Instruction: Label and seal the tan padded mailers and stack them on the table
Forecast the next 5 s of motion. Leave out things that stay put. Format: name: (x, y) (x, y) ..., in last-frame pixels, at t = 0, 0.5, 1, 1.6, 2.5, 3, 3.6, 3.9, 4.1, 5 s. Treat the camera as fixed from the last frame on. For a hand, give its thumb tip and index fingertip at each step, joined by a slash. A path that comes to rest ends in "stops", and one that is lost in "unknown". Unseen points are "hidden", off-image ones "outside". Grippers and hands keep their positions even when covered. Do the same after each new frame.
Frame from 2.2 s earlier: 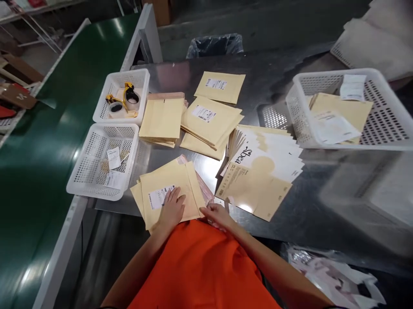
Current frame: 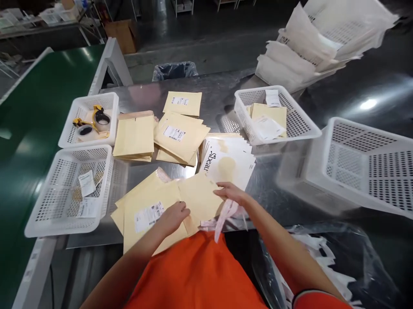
tan padded mailer: (157, 216) (159, 210) (157, 210) (154, 211) (152, 212) (189, 154) (181, 138) stops
flat beauty product packet: (225, 167) (225, 167) (225, 167) (225, 167) (225, 167) (225, 167) (225, 167) (225, 167) (225, 167) (253, 224)
bunch of pink adhesive backing strips: (224, 215) (210, 231) (245, 169) (219, 213) (222, 228) (198, 195) (327, 249) (312, 267) hidden hidden
left hand: (185, 212)/(187, 215) (167, 216)/(172, 203) (157, 219)/(162, 210) (165, 215)/(168, 202) (161, 212)/(162, 203) (131, 211)/(131, 206) (151, 214)/(150, 209) (150, 213)/(149, 209) (154, 213)/(153, 210) (163, 207)/(169, 199)
right hand: (209, 194)/(207, 192) (198, 211)/(196, 209) (263, 163)/(255, 173) (186, 210)/(187, 212) (182, 220)/(191, 227) (209, 157)/(208, 162) (380, 249)/(363, 254) unknown

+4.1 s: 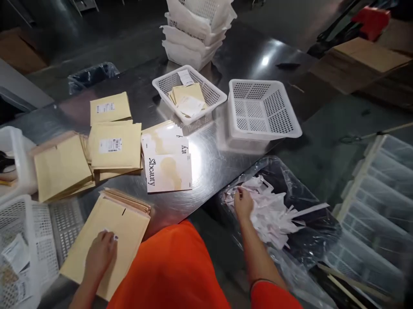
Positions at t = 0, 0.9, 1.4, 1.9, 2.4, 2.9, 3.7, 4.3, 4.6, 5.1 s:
tan padded mailer: (108, 242) (110, 242) (109, 244) (112, 241) (108, 243) (116, 234) (117, 233) (113, 236) (115, 235) (111, 234)
flat beauty product packet: (168, 173) (190, 203) (187, 196) (160, 187) (156, 192) (138, 198) hidden hidden hidden hidden
bunch of pink adhesive backing strips: hidden hidden hidden hidden hidden hidden (159, 146) (148, 192) (146, 190) (159, 205)
left hand: (114, 239)/(115, 235) (122, 227)/(127, 214) (123, 227)/(130, 217) (131, 227)/(134, 217) (132, 223)/(136, 220) (135, 219)/(143, 214) (130, 235)/(126, 220) (130, 235)/(129, 213) stops
right hand: (233, 192)/(231, 189) (203, 199)/(211, 185) (202, 193)/(203, 183) (167, 183)/(169, 174) (161, 183)/(162, 176) (139, 217)/(139, 221) (171, 155)/(166, 160) (143, 214)/(146, 215) (129, 211)/(132, 209) (153, 224)/(158, 221)

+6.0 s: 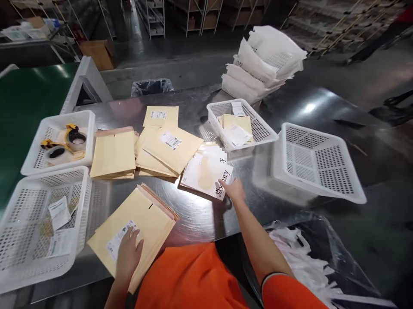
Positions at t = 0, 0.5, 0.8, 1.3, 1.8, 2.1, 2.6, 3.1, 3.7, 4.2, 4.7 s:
tan padded mailer: (136, 233) (134, 234) (132, 236) (128, 239) (128, 239) (133, 238) (135, 236) (146, 231) (147, 229) (142, 232) (142, 233)
flat beauty product packet: (206, 174) (206, 177) (225, 190) (190, 224) (181, 223) (189, 200) (181, 195) (170, 204) hidden hidden hidden
bunch of pink adhesive backing strips: (211, 213) (226, 209) (237, 227) (219, 237) (219, 237) (211, 244) (198, 226) (197, 236) (198, 230) (212, 218) (190, 208)
left hand: (141, 238)/(139, 231) (157, 232)/(159, 224) (160, 233)/(161, 228) (155, 209)/(168, 208) (152, 209)/(150, 205) (146, 215)/(150, 210) (154, 223)/(160, 217) (167, 227)/(176, 221) (152, 238)/(153, 218) (157, 239)/(161, 219) (157, 238)/(160, 219)
right hand: (220, 180)/(229, 180) (219, 189)/(222, 192) (244, 209)/(242, 205) (211, 209)/(211, 209) (204, 211)/(203, 199) (208, 206)/(205, 201) (197, 196)/(196, 193) (170, 225)/(169, 228) (194, 206)/(194, 210) (176, 214)/(181, 215) (159, 209)/(160, 209)

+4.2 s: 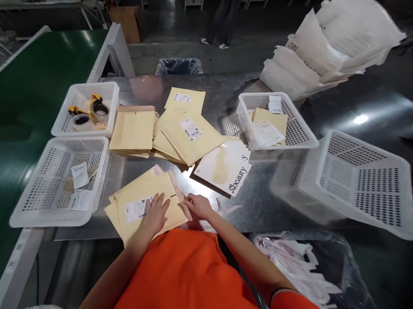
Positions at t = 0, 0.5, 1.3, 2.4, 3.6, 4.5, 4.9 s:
tan padded mailer: (151, 207) (150, 205) (149, 209) (170, 120) stops
tan padded mailer: hidden hidden hidden (146, 208) (140, 217) (147, 214) (147, 211)
flat beauty product packet: (223, 168) (223, 168) (223, 168) (221, 169) (198, 201) (196, 179) (196, 187)
bunch of pink adhesive backing strips: (223, 210) (201, 196) (197, 232) (226, 203) (220, 237) (208, 218) (208, 216)
left hand: (164, 216)/(170, 200) (164, 216)/(169, 200) (158, 207)/(161, 199) (158, 210)/(160, 206) (166, 205)/(163, 195) (157, 195)/(160, 187) (163, 202)/(169, 202)
right hand: (186, 199)/(191, 201) (169, 191)/(170, 191) (175, 215)/(186, 216) (236, 184)/(238, 189) (222, 211)/(218, 204) (213, 192)/(213, 189) (215, 189)/(214, 185)

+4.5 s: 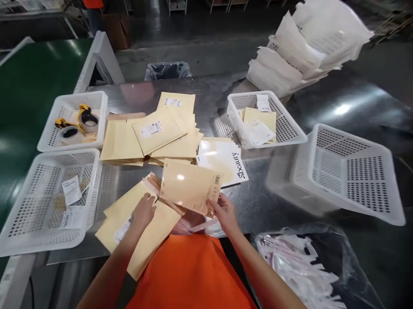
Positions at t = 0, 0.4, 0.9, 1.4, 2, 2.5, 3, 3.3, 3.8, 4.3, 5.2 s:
tan padded mailer: (143, 227) (144, 224) (157, 212) (155, 211) (155, 211) (152, 213) (154, 210) (175, 206) (147, 102) stops
tan padded mailer: hidden hidden (112, 234) (112, 234) (112, 234) (112, 234) (112, 234) (131, 227) (138, 223) (146, 218) (135, 221)
flat beauty product packet: (223, 162) (223, 162) (223, 162) (223, 162) (223, 162) (223, 162) (223, 162) (223, 162) (225, 168) (228, 174) (190, 208)
bunch of pink adhesive backing strips: (205, 226) (205, 223) (185, 246) (187, 236) (225, 209) (198, 202) (206, 216) (207, 202) (208, 180) (240, 205) (225, 239)
left hand: (153, 205)/(156, 197) (160, 212)/(165, 211) (183, 214)/(186, 214) (158, 227)/(161, 207) (165, 221)/(168, 201) (165, 220)/(169, 202) (168, 221)/(172, 203) (128, 221)/(112, 218) unknown
right hand: (208, 198)/(208, 195) (210, 195)/(209, 191) (181, 217)/(176, 217) (191, 228)/(191, 226) (193, 203)/(197, 207) (172, 194)/(174, 196) (186, 222)/(188, 224) (195, 216)/(191, 217) (215, 157)/(219, 156) (257, 179)/(254, 186) (219, 209)/(214, 206)

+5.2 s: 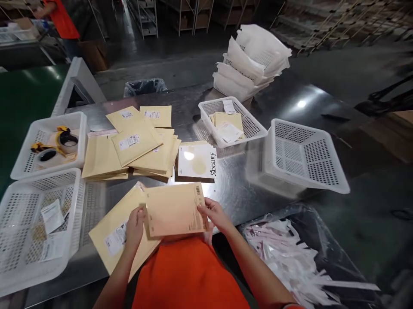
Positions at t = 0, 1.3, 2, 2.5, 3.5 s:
tan padded mailer: (123, 234) (141, 227) (141, 226) (139, 225) (146, 169)
tan padded mailer: hidden (101, 239) (101, 239) (101, 239) (136, 239)
bunch of pink adhesive backing strips: (208, 233) (216, 219) (233, 188) (193, 209) (185, 219)
left hand: (144, 211)/(147, 207) (154, 231)/(155, 213) (152, 234)/(157, 212) (153, 235)/(155, 211) (119, 224)/(116, 219)
right hand: (199, 206)/(196, 204) (183, 229)/(180, 222) (191, 198)/(195, 199) (164, 216)/(164, 216) (176, 187)/(175, 189)

